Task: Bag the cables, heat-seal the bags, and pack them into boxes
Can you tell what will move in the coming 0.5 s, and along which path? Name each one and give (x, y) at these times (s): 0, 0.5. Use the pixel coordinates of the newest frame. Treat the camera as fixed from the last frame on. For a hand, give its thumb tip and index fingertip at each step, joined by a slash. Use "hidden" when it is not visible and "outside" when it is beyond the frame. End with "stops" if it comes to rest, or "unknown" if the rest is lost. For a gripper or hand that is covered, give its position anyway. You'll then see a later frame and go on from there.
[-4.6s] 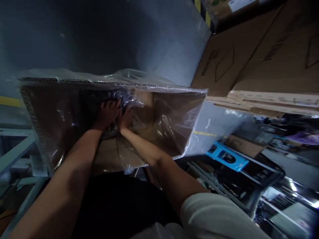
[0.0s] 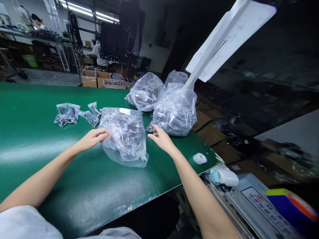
left hand: (107, 134)/(110, 138) (91, 151)/(94, 161)
right hand: (148, 136)/(150, 124) (146, 107)/(153, 96)

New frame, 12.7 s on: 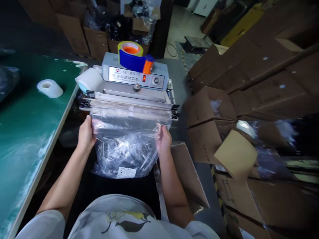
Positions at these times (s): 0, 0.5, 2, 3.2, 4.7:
right hand: (162, 122)/(157, 125) (162, 121)/(158, 122) (164, 115)/(159, 119) (161, 117)/(157, 119) (161, 117)/(156, 120)

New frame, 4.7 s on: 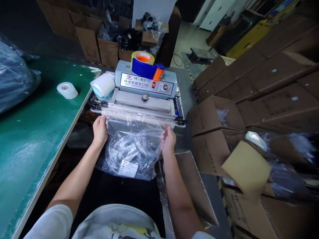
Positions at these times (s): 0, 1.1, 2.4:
clear bag of cables with white label: (132, 147) (133, 146) (141, 194)
left hand: (105, 114)/(105, 121) (114, 138)/(114, 128) (145, 213)/(147, 180)
right hand: (169, 123)/(163, 126) (161, 149)/(159, 139) (134, 216)/(148, 181)

